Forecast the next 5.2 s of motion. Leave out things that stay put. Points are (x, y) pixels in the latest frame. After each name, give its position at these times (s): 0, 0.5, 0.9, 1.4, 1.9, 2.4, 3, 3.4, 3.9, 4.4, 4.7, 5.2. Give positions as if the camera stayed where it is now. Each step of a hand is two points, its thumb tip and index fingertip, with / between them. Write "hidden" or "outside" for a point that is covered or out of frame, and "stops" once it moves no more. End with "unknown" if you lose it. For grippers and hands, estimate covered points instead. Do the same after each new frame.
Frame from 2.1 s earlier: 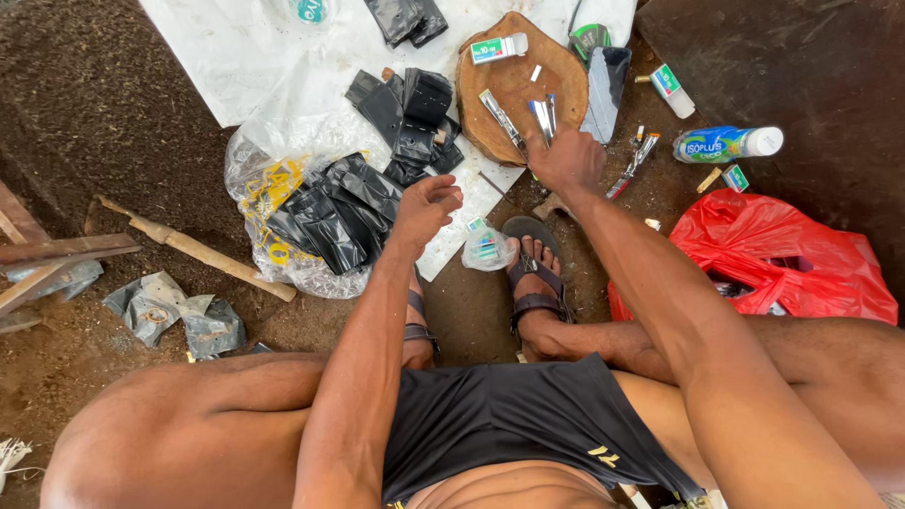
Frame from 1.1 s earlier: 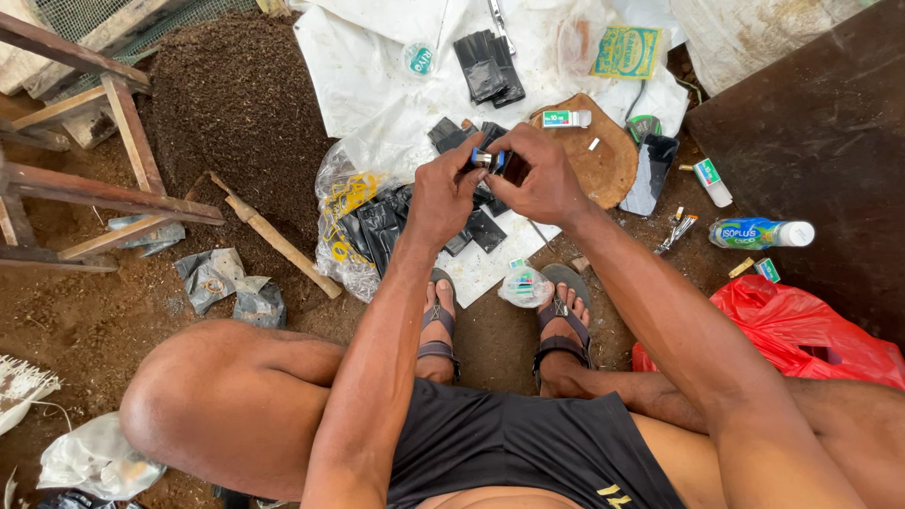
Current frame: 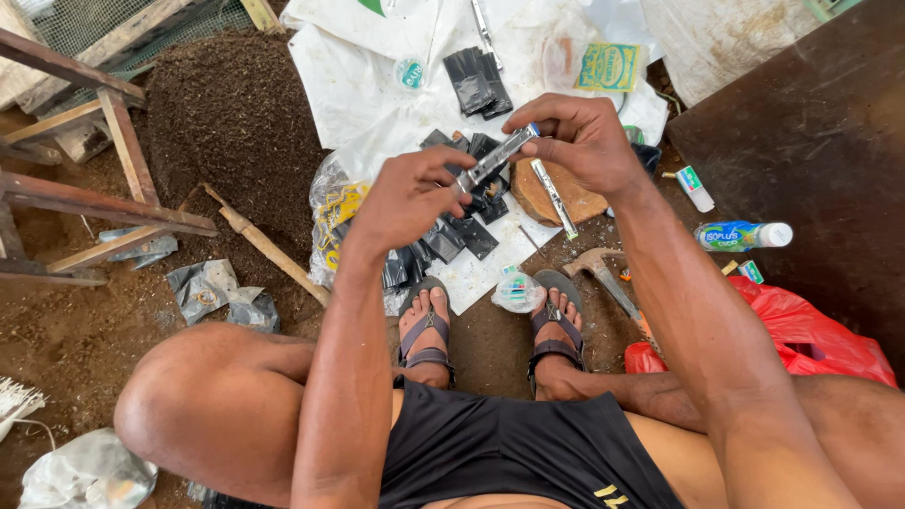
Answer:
blue and chrome stapler: (495, 160) (493, 178) (499, 169) (481, 212) (492, 198) (487, 202) (490, 194) (491, 193) (489, 191) (490, 187) (491, 183) (497, 173)
small strip of staples: (601, 140) (601, 140) (601, 140) (601, 140) (601, 140) (601, 140) (598, 129) (596, 135) (589, 144) (585, 147) (581, 148) (574, 148)
left hand: (451, 189)/(470, 162) (497, 162)/(497, 199) (492, 170)/(493, 197) (489, 198)/(513, 182) (494, 185)/(521, 168) (493, 177)/(510, 173) (501, 170)/(509, 160) (503, 171)/(508, 160) (503, 173)/(503, 157) (508, 178)/(503, 153) (511, 192)/(500, 154) (501, 191)/(504, 175)
right hand: (523, 147)/(512, 125) (504, 177)/(489, 163) (503, 180)/(488, 162) (512, 180)/(502, 165) (526, 164)/(518, 147) (584, 154)/(581, 147) (584, 146)/(593, 134) (585, 150)/(594, 143) (586, 159)/(588, 136) (571, 163)/(586, 154) stops

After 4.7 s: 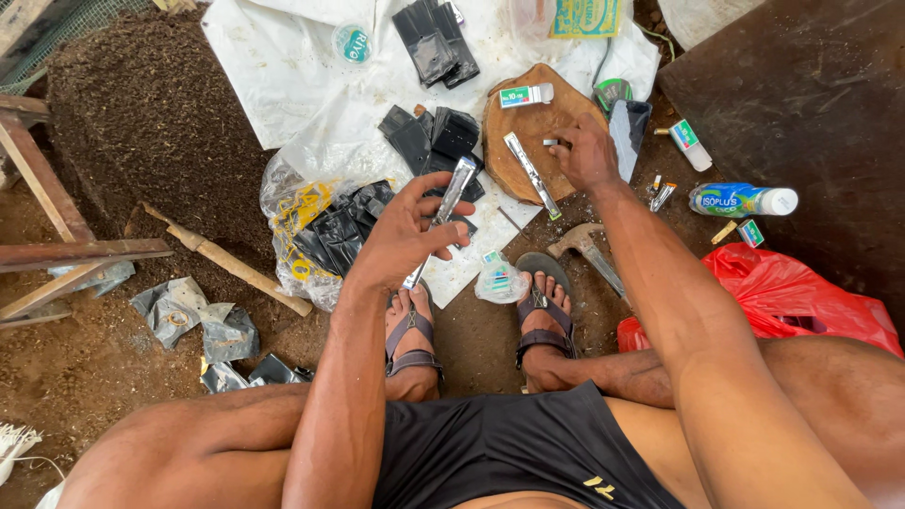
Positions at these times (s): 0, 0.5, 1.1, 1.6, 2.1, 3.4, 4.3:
blue and chrome stapler: (443, 216) (444, 211) (390, 264) (368, 289) (366, 295) (373, 291) (397, 268)
left hand: (464, 229)/(451, 177) (450, 233)/(454, 210) (380, 284)/(351, 257) (374, 303)/(343, 270) (365, 300)/(336, 279) (360, 293)/(366, 267) (400, 259)/(400, 222)
right hand: (554, 149)/(553, 134) (546, 147)/(555, 139) (451, 159)/(453, 154) (390, 296)/(381, 282) (395, 290)/(385, 279) (412, 254)/(392, 238) (375, 239)/(378, 234)

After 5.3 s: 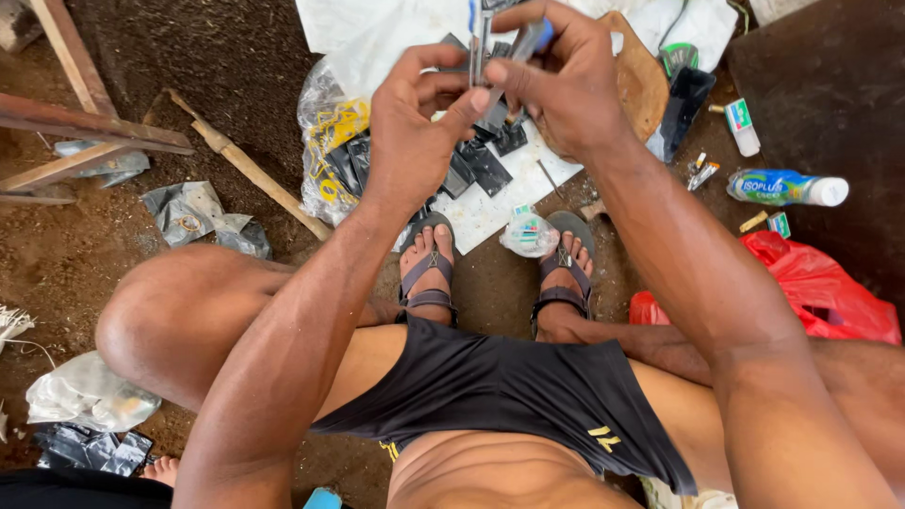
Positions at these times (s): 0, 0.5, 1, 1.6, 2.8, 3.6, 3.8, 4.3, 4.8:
blue and chrome stapler: (495, 42) (592, 36) (542, 92) (515, 101) (561, 76) (526, 85) (525, 75) (519, 88) (534, 68)
stack of black plastic polybags: (502, 77) (502, 77) (502, 77) (502, 77) (492, 91) (456, 66) (463, 65) (446, 56) (430, 33)
yellow lighter: hidden (510, 114) (510, 114) hidden (514, 76) (526, 141) (531, 166) stops
left hand: (483, 97)/(462, 61) (490, 81)/(473, 63) (469, 84)/(468, 83) (463, 97)/(470, 91) (489, 107)/(471, 93) (471, 95)/(455, 77) (468, 94)/(452, 76) (446, 93)/(456, 47) (443, 77)/(456, 37)
right hand: (493, 73)/(496, 34) (586, 9)/(584, 14) (526, 105)/(535, 99) (514, 104)/(522, 97) (531, 75)/(541, 73) (493, 84)/(498, 102) (483, 89)/(489, 89) (479, 114)/(483, 105) (486, 102)/(491, 85)

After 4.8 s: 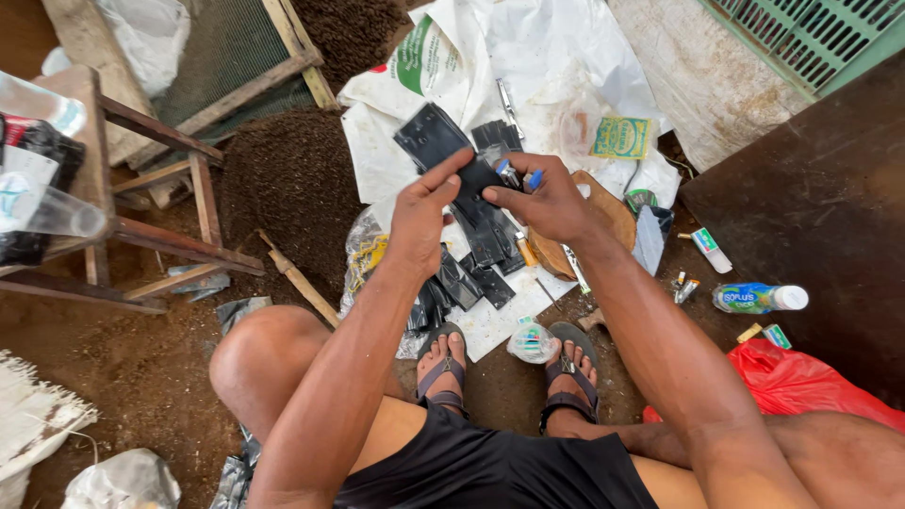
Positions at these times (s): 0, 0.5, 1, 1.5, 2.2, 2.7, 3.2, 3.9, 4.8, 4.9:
blue and chrome stapler: (519, 177) (529, 169) (530, 164) (518, 182) (490, 193) (498, 195) (485, 189) (482, 195) (491, 201) (491, 202)
stack of black plastic polybags: (447, 156) (439, 144) (421, 147) (393, 147) (375, 134) (379, 133) (382, 131) (378, 131) (390, 129) (390, 129)
left hand: (456, 180)/(466, 157) (454, 180)/(462, 151) (443, 199)/(449, 147) (435, 177)/(424, 139) (435, 183)/(407, 132) (446, 190)/(415, 130) (445, 196)/(420, 128) (442, 201)/(419, 130) (450, 206)/(433, 135) (453, 206)/(435, 137)
right hand: (486, 197)/(489, 187) (491, 171)/(503, 179) (488, 167)/(497, 174) (481, 197)/(480, 184) (473, 204)/(482, 190) (474, 195)/(483, 188) (471, 208)/(483, 168) (486, 207)/(477, 171) (496, 203)/(483, 172) (496, 203)/(483, 172)

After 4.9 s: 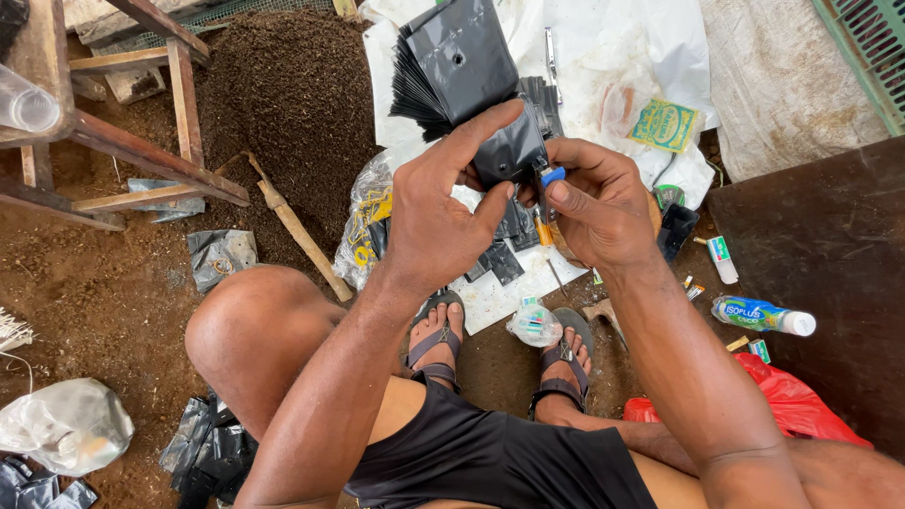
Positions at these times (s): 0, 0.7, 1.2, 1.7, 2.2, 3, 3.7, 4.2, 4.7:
blue and chrome stapler: (547, 188) (550, 181) (540, 194) (532, 200) (531, 198) (607, 162) (615, 162) (570, 184) (531, 207)
stack of black plastic polybags: (475, 88) (481, 94) (477, 95) (483, 98) (492, 100) (503, 122) (501, 121) (470, 104) (459, 101)
left hand: (510, 188)/(514, 106) (514, 188)/(520, 108) (497, 153)/(510, 104) (495, 155)/(518, 101) (491, 168)/(522, 112) (496, 151)/(519, 123) (504, 161)/(517, 132) (473, 140)/(486, 113) (465, 133)/(477, 106)
right hand: (554, 190)/(542, 153) (553, 188)/(545, 155) (552, 195)/(532, 168) (542, 198)/(525, 178) (533, 198)/(524, 181) (540, 177)/(569, 156) (567, 155)/(568, 171) (530, 196)/(528, 184) (549, 183)/(510, 173)

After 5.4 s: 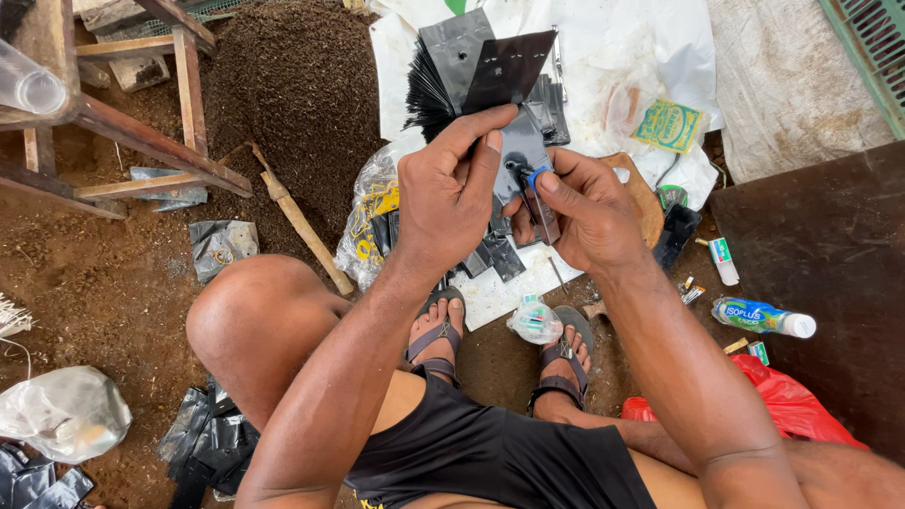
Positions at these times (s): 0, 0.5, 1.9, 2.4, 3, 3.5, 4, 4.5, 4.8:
blue and chrome stapler: (539, 198) (539, 194) (553, 189) (530, 206) (526, 208) (612, 154) (609, 153) (616, 152) (597, 165)
stack of black plastic polybags: (485, 102) (488, 104) (489, 105) (483, 100) (495, 102) (519, 116) (506, 118) (504, 107) (501, 108)
left hand: (493, 137)/(506, 110) (494, 136)/(508, 108) (493, 139)/(508, 114) (494, 133)/(506, 106) (508, 144)/(520, 119) (507, 145)/(475, 77) (495, 141)/(517, 121) stops
right hand: (548, 178)/(518, 167) (546, 175)/(523, 173) (560, 161)/(539, 159) (539, 186)/(513, 183) (528, 188)/(515, 189) (572, 162)/(552, 116) (553, 154)/(564, 161) (571, 148)/(574, 158) (547, 170)/(543, 157)

